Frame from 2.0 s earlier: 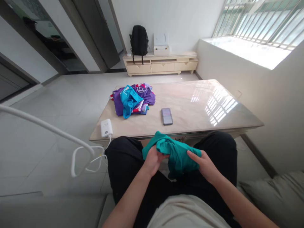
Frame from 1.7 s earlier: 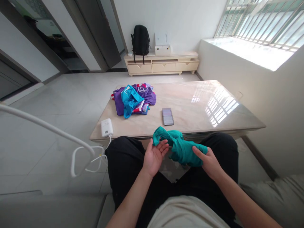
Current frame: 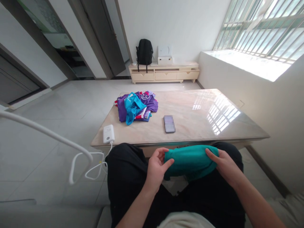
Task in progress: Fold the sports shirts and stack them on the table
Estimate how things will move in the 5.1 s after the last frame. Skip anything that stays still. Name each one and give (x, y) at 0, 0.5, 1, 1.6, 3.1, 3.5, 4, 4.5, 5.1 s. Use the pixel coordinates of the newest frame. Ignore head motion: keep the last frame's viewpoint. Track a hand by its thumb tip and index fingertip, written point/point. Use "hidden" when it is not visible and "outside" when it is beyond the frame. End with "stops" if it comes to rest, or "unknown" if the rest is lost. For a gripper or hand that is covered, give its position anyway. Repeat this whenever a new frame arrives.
teal green sports shirt: (190, 161) (185, 158) (187, 166) (202, 112) (199, 114) (211, 110) stops
blue sports shirt with white lettering: (133, 106) (133, 106) (133, 106) (133, 106) (133, 106) (133, 106) (133, 105) (165, 147) (164, 155)
left hand: (174, 160)/(168, 151) (163, 154)/(166, 151) (166, 160)/(166, 159) (187, 87)/(185, 87) (175, 129)/(176, 129) (138, 118)/(136, 115) (136, 117)/(136, 115) (160, 155)/(166, 155) (163, 151)/(163, 144)
right hand: (206, 150)/(199, 150) (200, 155)/(197, 148) (207, 153)/(204, 153) (223, 88)/(223, 90) (192, 121)/(195, 115) (190, 120)/(190, 115) (188, 123)/(187, 121) (165, 147)/(159, 152) (163, 154)/(160, 149)

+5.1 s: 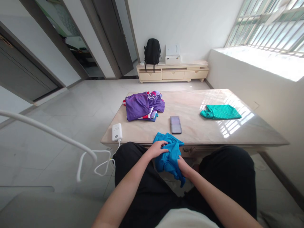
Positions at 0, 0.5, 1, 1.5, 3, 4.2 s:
blue sports shirt with white lettering: (170, 156) (171, 155) (172, 157) (187, 181) (193, 182) (197, 150)
left hand: (169, 151)/(169, 144) (163, 143)/(165, 141) (163, 145)/(166, 145) (187, 165)/(189, 159) (188, 170)/(195, 159) (138, 138)/(135, 135)
right hand: (169, 155)/(166, 150) (171, 153)/(168, 152) (174, 153)/(173, 153) (189, 166)/(185, 166) (195, 164)/(196, 163) (268, 141)/(269, 137)

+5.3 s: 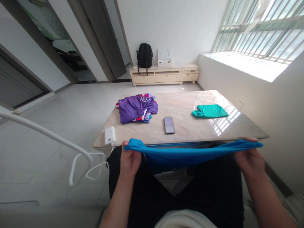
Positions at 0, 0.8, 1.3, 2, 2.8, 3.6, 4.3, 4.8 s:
blue sports shirt with white lettering: (188, 155) (181, 172) (177, 176) (187, 161) (187, 156) (186, 159) (182, 165) (183, 159)
left hand: (132, 147)/(129, 145) (182, 153)/(183, 148) (187, 159)/(185, 144) (170, 166)/(173, 165) (167, 156)/(162, 156) (160, 155)/(155, 153) (151, 155)/(153, 155) (155, 156)/(159, 154)

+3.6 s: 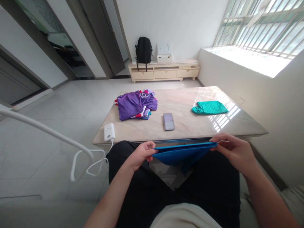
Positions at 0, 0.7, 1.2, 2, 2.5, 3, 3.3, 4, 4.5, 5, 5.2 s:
blue sports shirt with white lettering: (184, 155) (181, 161) (181, 155) (199, 151) (202, 46) (227, 58) (200, 120) (198, 107) (194, 114) (200, 120) (211, 129)
left hand: (159, 151)/(154, 149) (149, 151)/(152, 151) (154, 152)/(157, 150) (159, 137)/(163, 133) outside (194, 71)/(197, 68) (186, 139)/(189, 138) (187, 91)/(189, 89) (179, 127)/(181, 128) (184, 129)/(186, 129) (185, 118)/(188, 117)
right hand: (213, 145)/(214, 142) (206, 155)/(206, 153) (210, 145)/(211, 142) (243, 146)/(244, 142) unknown

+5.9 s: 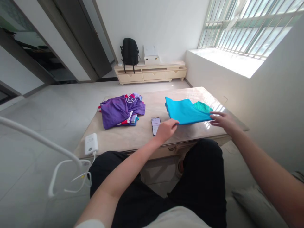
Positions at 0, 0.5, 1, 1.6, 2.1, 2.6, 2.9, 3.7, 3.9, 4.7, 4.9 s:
blue sports shirt with white lettering: (186, 112) (185, 123) (183, 125) (184, 125) (193, 117) (200, 111) stops
purple sports shirt with white logo: (118, 110) (118, 110) (118, 110) (118, 110) (118, 110) (118, 110) (118, 110) (153, 163) (160, 194) (157, 169) (158, 165)
left hand: (176, 126)/(179, 124) (170, 116)/(171, 112) (171, 136)/(174, 135) (180, 138)/(181, 138) (200, 129)/(199, 130) (141, 129)/(142, 127) (126, 121)/(126, 118) (141, 164)/(151, 158) (153, 166)/(157, 161) (151, 157)/(151, 155) (146, 151)/(147, 150)
right hand: (210, 116)/(210, 113) (199, 113)/(201, 110) (197, 124)/(200, 125) (195, 118)/(195, 116) unknown

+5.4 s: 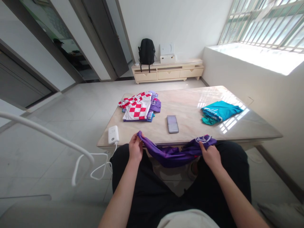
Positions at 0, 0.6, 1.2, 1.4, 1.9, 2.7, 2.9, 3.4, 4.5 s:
purple sports shirt with white logo: (175, 155) (190, 159) (189, 153) (194, 151) (201, 150) (192, 152) (196, 153) (203, 163) (193, 156)
left hand: (141, 135)/(140, 135) (174, 162)/(174, 147) (164, 144)/(163, 145) (169, 149)/(167, 149) (169, 151)/(168, 153) (158, 145)/(159, 147) (168, 170)/(167, 167) (185, 180)/(183, 180) unknown
right hand: (200, 141)/(203, 149) (200, 149)/(195, 143) (202, 140)/(203, 136) (209, 138)/(210, 136) (221, 135)/(223, 133) (216, 137)/(219, 137) (219, 136)/(220, 137) (225, 134)/(224, 133) (204, 138)/(202, 139)

